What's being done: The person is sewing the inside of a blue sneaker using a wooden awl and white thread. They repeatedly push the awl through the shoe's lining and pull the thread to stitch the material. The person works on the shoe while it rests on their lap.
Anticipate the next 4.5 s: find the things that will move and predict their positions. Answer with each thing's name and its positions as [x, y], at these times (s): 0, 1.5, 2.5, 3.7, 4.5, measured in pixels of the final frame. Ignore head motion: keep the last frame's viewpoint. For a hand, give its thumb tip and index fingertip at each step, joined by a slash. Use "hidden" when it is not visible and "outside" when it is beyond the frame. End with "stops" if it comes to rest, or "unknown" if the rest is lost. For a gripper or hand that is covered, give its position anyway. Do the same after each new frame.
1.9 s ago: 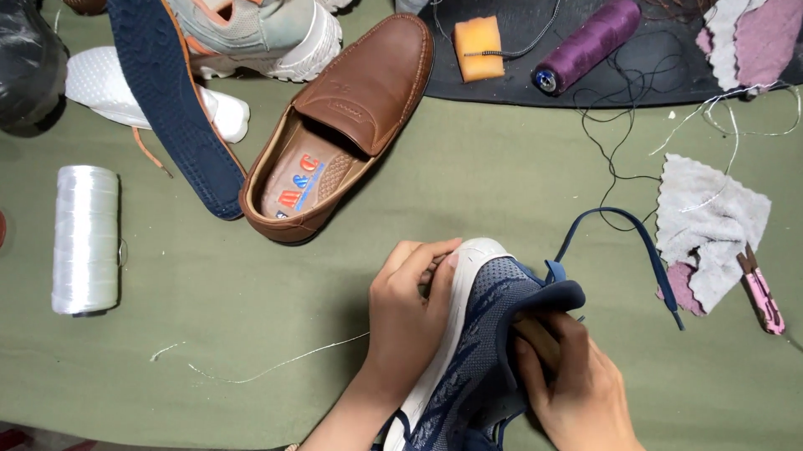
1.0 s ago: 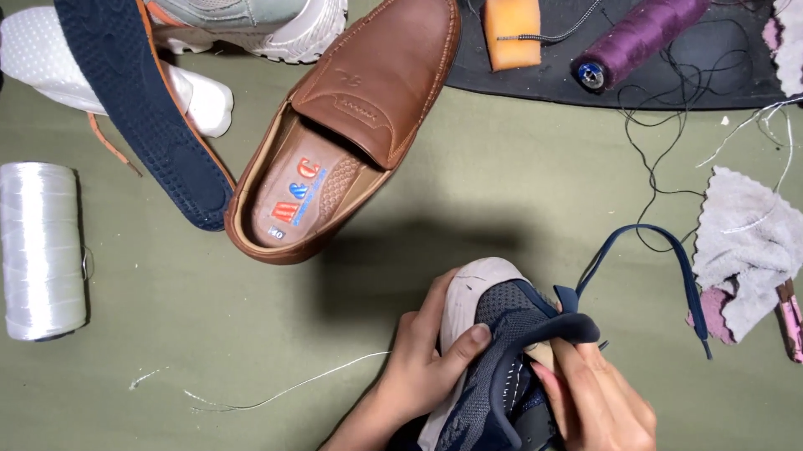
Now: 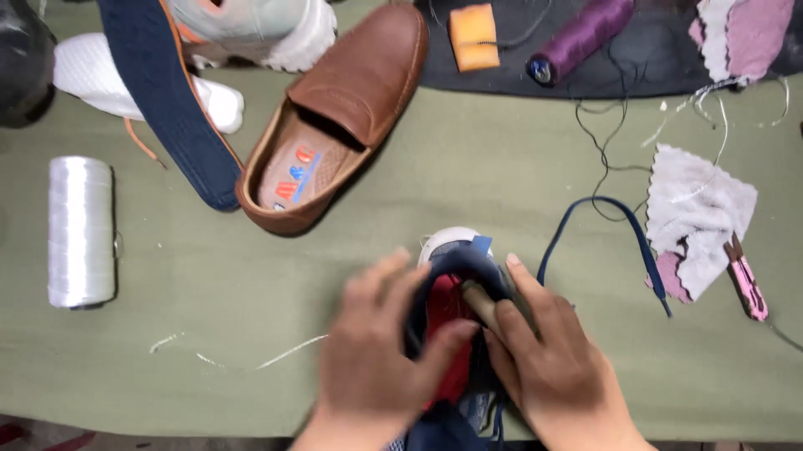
blue sneaker: [457, 351] [484, 318] [486, 341] [475, 332] [466, 342]
wooden-handled awl: [482, 304] [506, 321] [518, 315] [505, 326] [501, 321]
length of white thread: [295, 350] [295, 350] [317, 342] [313, 338] [412, 282]
left hand: [465, 326]/[425, 268] [481, 272]/[482, 279] [466, 251]/[473, 254] [462, 247]/[453, 263] [423, 269]/[420, 281]
right hand: [492, 332]/[479, 297] [496, 329]/[511, 303] [518, 334]/[518, 301] [497, 327]/[525, 333] [490, 326]/[509, 318]

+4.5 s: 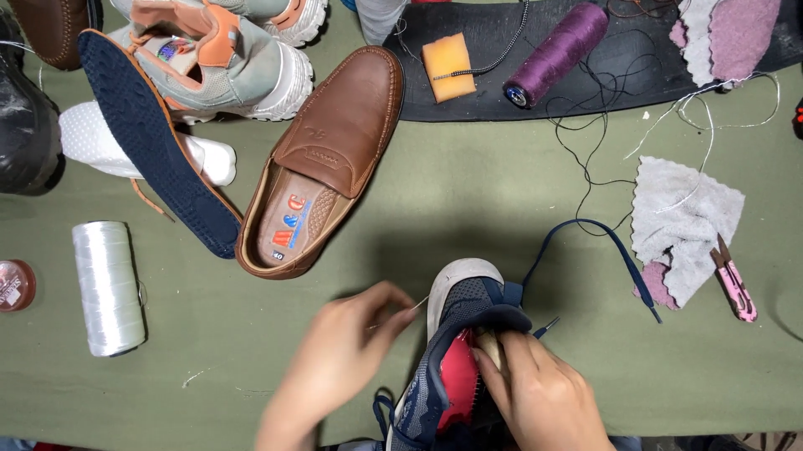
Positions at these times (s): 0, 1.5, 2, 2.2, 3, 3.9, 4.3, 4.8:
wooden-handled awl: [489, 348] [478, 338] [482, 341] [483, 343] [490, 349] [489, 321] [490, 321] hidden
length of white thread: [408, 311] [311, 300] stops
left hand: [411, 313]/[410, 322] [445, 328]/[438, 278] [428, 329]/[439, 294] [423, 327]/[438, 292] [435, 305]/[442, 288] [442, 288]/[447, 278] stops
right hand: [480, 353]/[497, 344] [476, 348]/[492, 348] [479, 349]/[482, 340] [493, 359]/[482, 329] [497, 355]/[476, 325] [494, 347]/[502, 314] [496, 350]/[498, 301] [502, 353]/[496, 303]

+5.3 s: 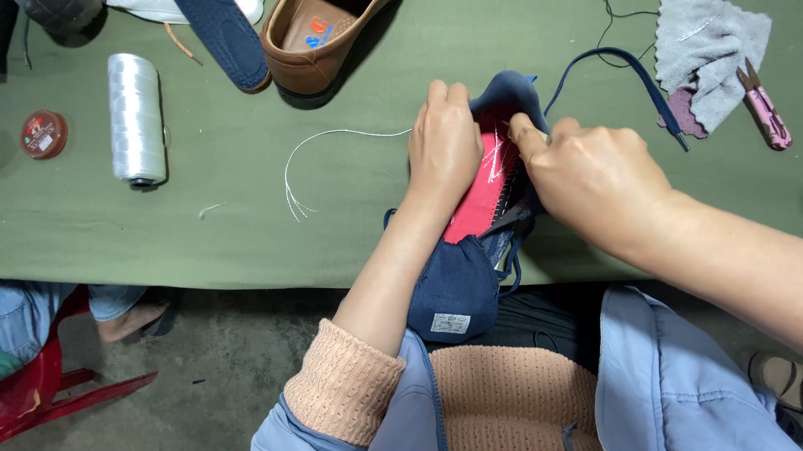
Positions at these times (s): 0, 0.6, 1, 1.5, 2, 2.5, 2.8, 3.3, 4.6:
left hand: [466, 123]/[464, 109] [457, 122]/[464, 113] [453, 120]/[466, 112] [463, 126]/[470, 109] [475, 133]/[472, 107] [463, 120]/[471, 112] [475, 128]/[475, 108] [486, 132]/[481, 106] [465, 136]/[482, 105]
right hand: [555, 155]/[523, 117] [553, 146]/[520, 123] [539, 140]/[521, 126] [556, 128]/[520, 109] [551, 138]/[519, 112] [579, 133]/[526, 107] [543, 111]/[553, 108] [572, 110]/[551, 110] [517, 89]/[552, 86]

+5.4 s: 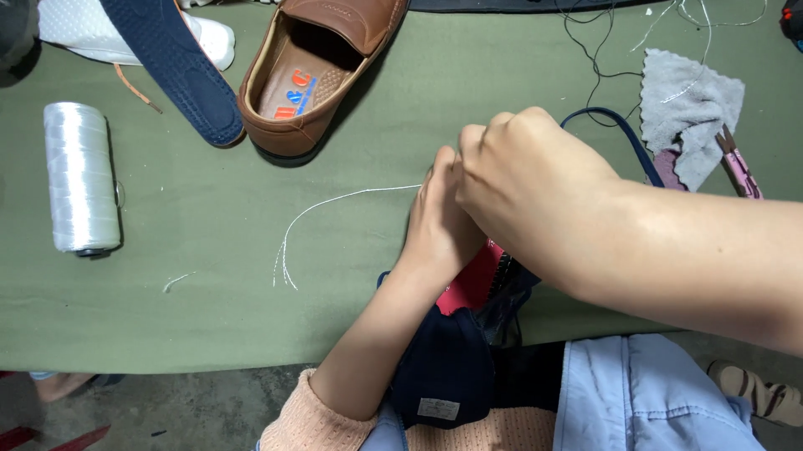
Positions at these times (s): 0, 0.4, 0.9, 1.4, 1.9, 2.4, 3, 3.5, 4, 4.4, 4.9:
left hand: [481, 176]/[477, 180] [480, 180]/[475, 188] [473, 197]/[476, 169] [490, 191]/[481, 167] [479, 156]/[472, 202] [486, 155]/[467, 205] [487, 155]/[481, 195] [488, 158]/[487, 182] [490, 159]/[487, 168] stops
right hand: [510, 201]/[516, 185] [511, 179]/[514, 194] [580, 178]/[560, 182] [588, 191]/[568, 191] [599, 201]/[576, 192] [587, 188]/[581, 191] [594, 191]/[586, 209] [587, 188]/[579, 200] [561, 189]/[556, 183] [570, 187]/[570, 190] [541, 183]/[577, 191]

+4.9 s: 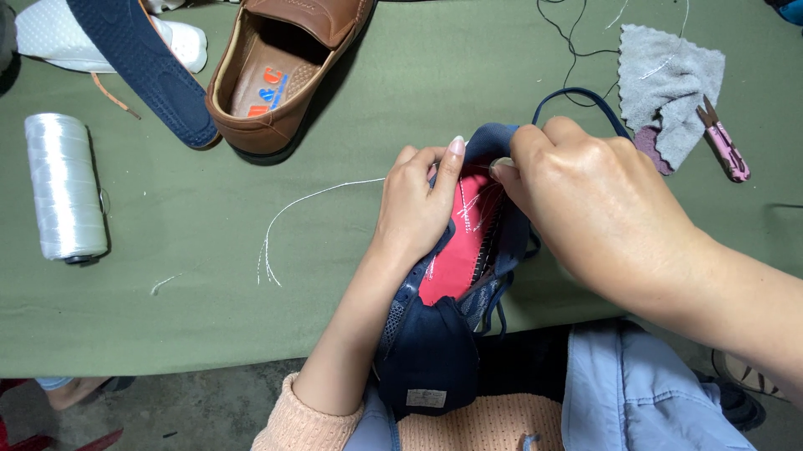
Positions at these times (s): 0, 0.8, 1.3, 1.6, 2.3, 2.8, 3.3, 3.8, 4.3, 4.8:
wooden-handled awl: [501, 167] [503, 168] [512, 169] [515, 171] [509, 177] [520, 178] [524, 176] [525, 165] [515, 161] [526, 172]
right hand: [506, 168]/[543, 174] [509, 170]/[550, 180] [520, 171]/[545, 174] [522, 177]/[551, 176] [513, 185]/[546, 201] [533, 185]/[558, 190] [540, 176]/[566, 178] [538, 175]/[586, 172] [528, 166]/[551, 168] [535, 185]/[569, 194]

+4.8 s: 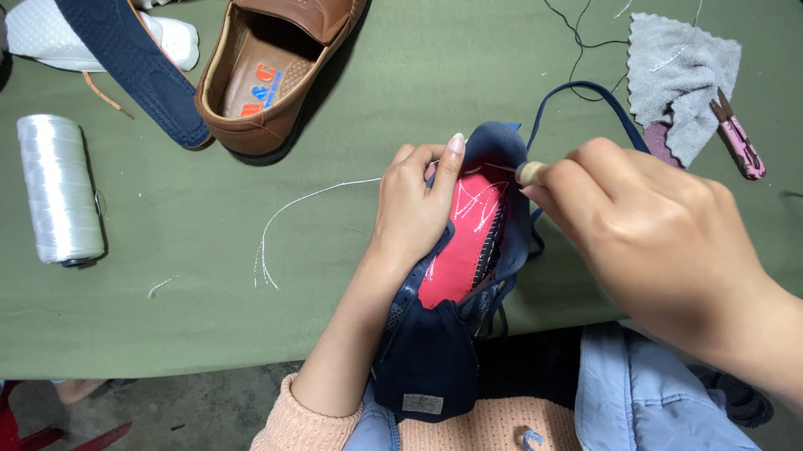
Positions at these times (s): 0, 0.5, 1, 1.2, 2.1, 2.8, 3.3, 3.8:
wooden-handled awl: [531, 173] [507, 173] [505, 171] [505, 171] [502, 174] [500, 172] [501, 170] [494, 169]
right hand: [540, 187]/[576, 196] [513, 181]/[545, 194] [521, 172]/[540, 193] [516, 170]/[546, 199] [511, 175]/[549, 203] [506, 181]/[545, 188] [508, 179]/[549, 192] [502, 177]/[537, 182]

